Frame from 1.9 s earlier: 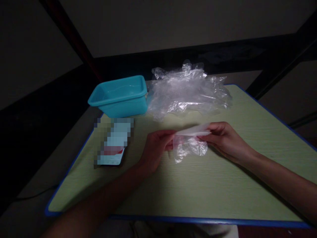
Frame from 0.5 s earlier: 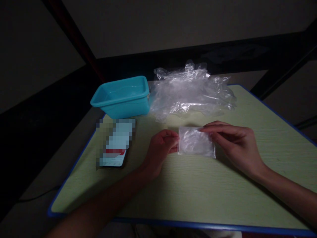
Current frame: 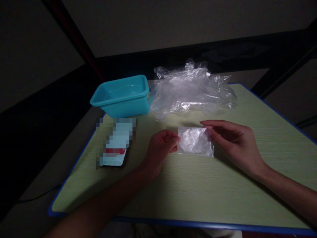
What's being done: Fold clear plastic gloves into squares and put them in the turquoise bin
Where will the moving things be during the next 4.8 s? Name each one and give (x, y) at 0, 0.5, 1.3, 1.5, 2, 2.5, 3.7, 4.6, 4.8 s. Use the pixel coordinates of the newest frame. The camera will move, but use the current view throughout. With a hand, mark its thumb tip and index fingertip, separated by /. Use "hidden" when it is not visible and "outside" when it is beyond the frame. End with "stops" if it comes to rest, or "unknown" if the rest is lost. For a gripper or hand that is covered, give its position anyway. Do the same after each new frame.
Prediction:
folded clear plastic glove: (196, 141) (193, 143) (199, 159) (198, 164) (193, 158) (193, 157) (192, 141) stops
left hand: (183, 139)/(177, 139) (180, 139)/(175, 140) (187, 147)/(182, 141) (190, 142)/(185, 147) (184, 140)/(179, 145) (184, 140)/(180, 145) (183, 139)/(176, 127) (186, 143)/(187, 134) (186, 145)/(186, 132)
right hand: (206, 131)/(199, 125) (207, 133)/(201, 123) (194, 148)/(200, 154) (192, 151)/(203, 158) (191, 151)/(205, 158) (192, 151)/(202, 156) (194, 144)/(187, 135) stops

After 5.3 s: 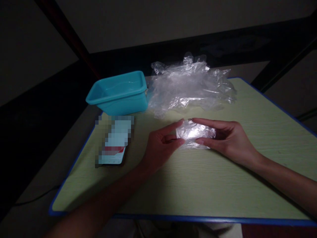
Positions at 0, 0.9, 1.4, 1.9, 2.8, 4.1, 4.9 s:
left hand: (187, 141)/(183, 121) (186, 140)/(184, 119) (184, 140)/(186, 129) (186, 142)/(186, 125) (184, 143)/(182, 120) (165, 124)/(164, 116) (122, 103)/(117, 98)
right hand: (195, 141)/(190, 121) (196, 138)/(190, 123) (194, 144)/(188, 129) (194, 144)/(186, 125) (193, 148)/(184, 123) (189, 138)/(184, 125) (191, 137)/(184, 127)

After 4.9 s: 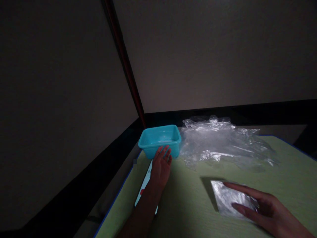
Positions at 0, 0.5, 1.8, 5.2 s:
folded clear plastic glove: (233, 200) (232, 196) (160, 135) (155, 143)
left hand: (164, 151)/(162, 147) (165, 150)/(161, 149) (165, 154)/(163, 155) (165, 151)/(163, 153)
right hand: (233, 202)/(221, 186) (231, 193)/(222, 180) (164, 135)/(165, 134) (155, 141)/(157, 142)

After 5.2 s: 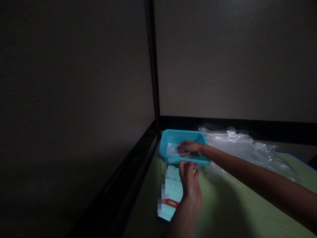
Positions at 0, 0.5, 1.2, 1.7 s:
left hand: (191, 160)/(188, 162) (196, 161)/(189, 163) (190, 163)/(187, 157) (217, 180)/(215, 173)
right hand: (174, 147)/(174, 148) (189, 142)/(188, 138) (269, 182)/(259, 178) (262, 195)/(255, 193)

